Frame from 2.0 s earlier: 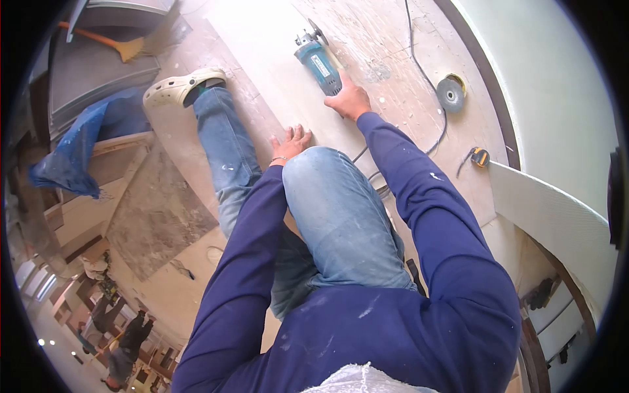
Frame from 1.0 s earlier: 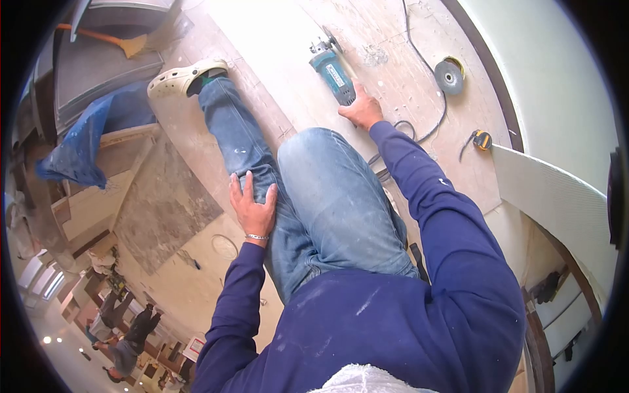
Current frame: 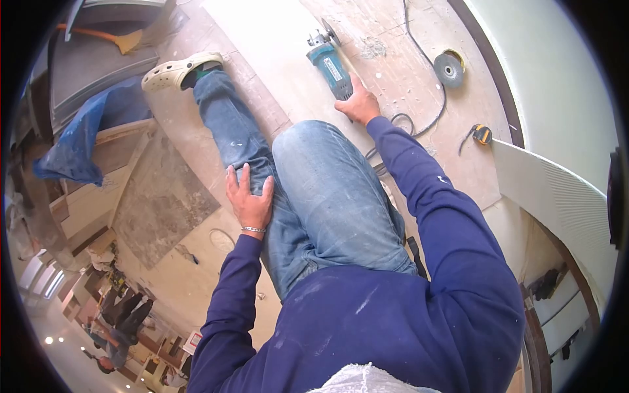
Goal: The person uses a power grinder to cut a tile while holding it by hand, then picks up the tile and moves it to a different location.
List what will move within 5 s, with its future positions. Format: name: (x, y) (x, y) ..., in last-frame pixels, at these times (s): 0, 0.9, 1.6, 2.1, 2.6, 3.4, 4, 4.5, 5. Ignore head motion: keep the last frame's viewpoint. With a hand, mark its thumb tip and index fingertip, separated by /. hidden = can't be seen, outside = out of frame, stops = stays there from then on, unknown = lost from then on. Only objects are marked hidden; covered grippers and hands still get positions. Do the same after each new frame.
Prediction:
teal angle grinder: (330, 67) (332, 69) (336, 74) (330, 67) (337, 77) (341, 83) (343, 86) (345, 89) (347, 91)
right hand: (339, 98)/(353, 70) (341, 101)/(356, 72) (345, 107)/(359, 78) (338, 99)/(353, 70) (347, 109)/(361, 80) (350, 115)/(364, 85) (352, 118)/(367, 88) (354, 120)/(368, 90) (356, 123)/(370, 92)

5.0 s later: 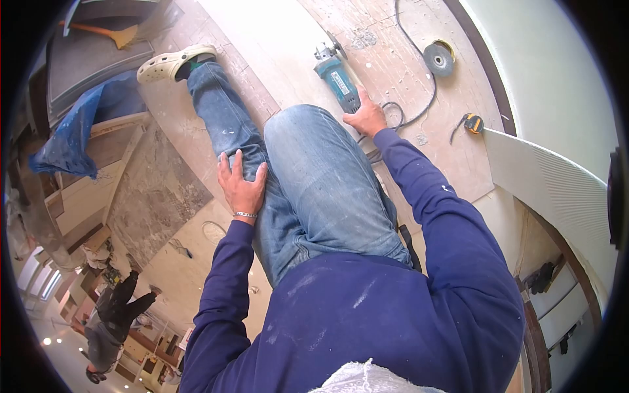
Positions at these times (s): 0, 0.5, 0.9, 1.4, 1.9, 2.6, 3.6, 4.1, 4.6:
teal angle grinder: (337, 81) (336, 82) (283, 115) (284, 169) (331, 160) (344, 90) (339, 81) (341, 84) (343, 86)
black power cord: (405, 124) (405, 124) (405, 124) (397, 169) (473, 172) stops
left hand: (263, 163)/(238, 148) (241, 150)/(229, 141) (319, 122)/(320, 106) (291, 161)/(307, 140) (370, 171)/(352, 132) (284, 195)/(247, 159) unknown
right hand: (347, 112)/(361, 82) (347, 117)/(361, 85) (324, 174)/(344, 107) (442, 212)/(431, 218) (407, 229)/(424, 178) (355, 131)/(367, 97) (349, 115)/(364, 89) unknown

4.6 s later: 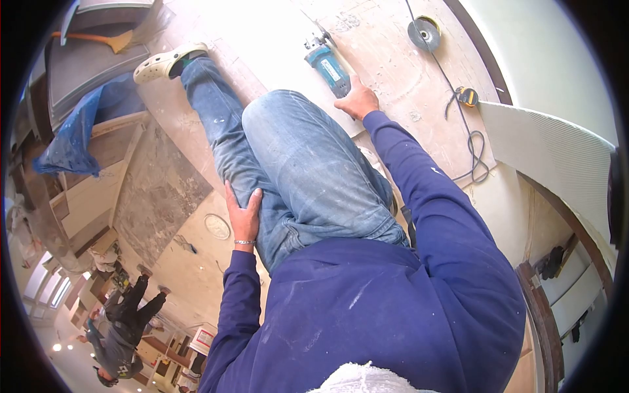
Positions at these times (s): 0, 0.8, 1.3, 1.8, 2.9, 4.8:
teal angle grinder: (328, 67) (326, 66) (330, 70) (331, 71) (331, 73) (339, 82)
right hand: (340, 99)/(353, 75) (337, 97)/(351, 73) (343, 102)/(355, 76) (343, 103)/(356, 78) (343, 105)/(356, 79) (351, 114)/(363, 88)

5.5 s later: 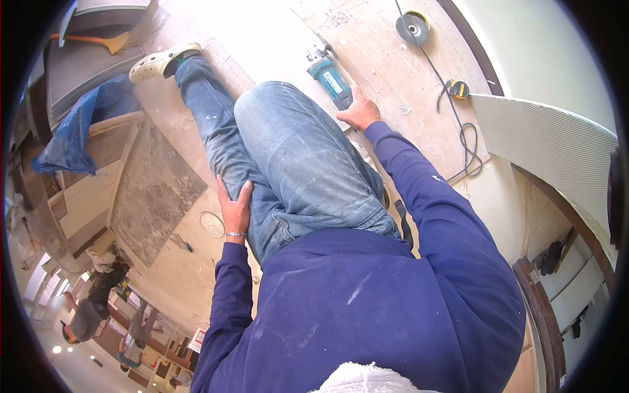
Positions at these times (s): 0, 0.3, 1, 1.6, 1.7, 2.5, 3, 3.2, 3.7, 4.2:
teal angle grinder: (330, 80) (332, 82) (334, 86) (325, 76) (332, 84) (331, 83) (333, 85) stops

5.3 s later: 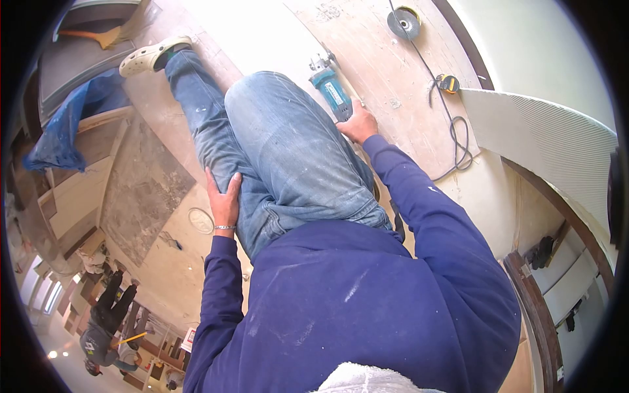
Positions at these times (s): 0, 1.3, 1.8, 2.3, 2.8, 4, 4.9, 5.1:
left hand: (238, 173)/(208, 165) (163, 226)/(143, 222) stops

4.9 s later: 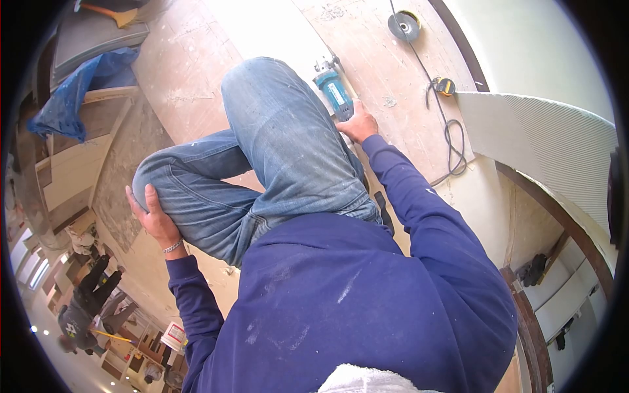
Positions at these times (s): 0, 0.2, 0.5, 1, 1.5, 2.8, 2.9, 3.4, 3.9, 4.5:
teal angle grinder: (333, 90) (334, 91) (336, 94) (338, 97) (340, 103) (341, 105) (341, 105) (344, 109) (345, 113) (340, 102)
right hand: (338, 121)/(357, 98) (339, 122)/(358, 98) (340, 124)/(358, 100) (343, 127)/(360, 104) (346, 132)/(361, 110) (345, 134)/(361, 111) (345, 134)/(361, 112) (347, 138)/(363, 116) (348, 141)/(365, 119) (345, 133)/(360, 109)

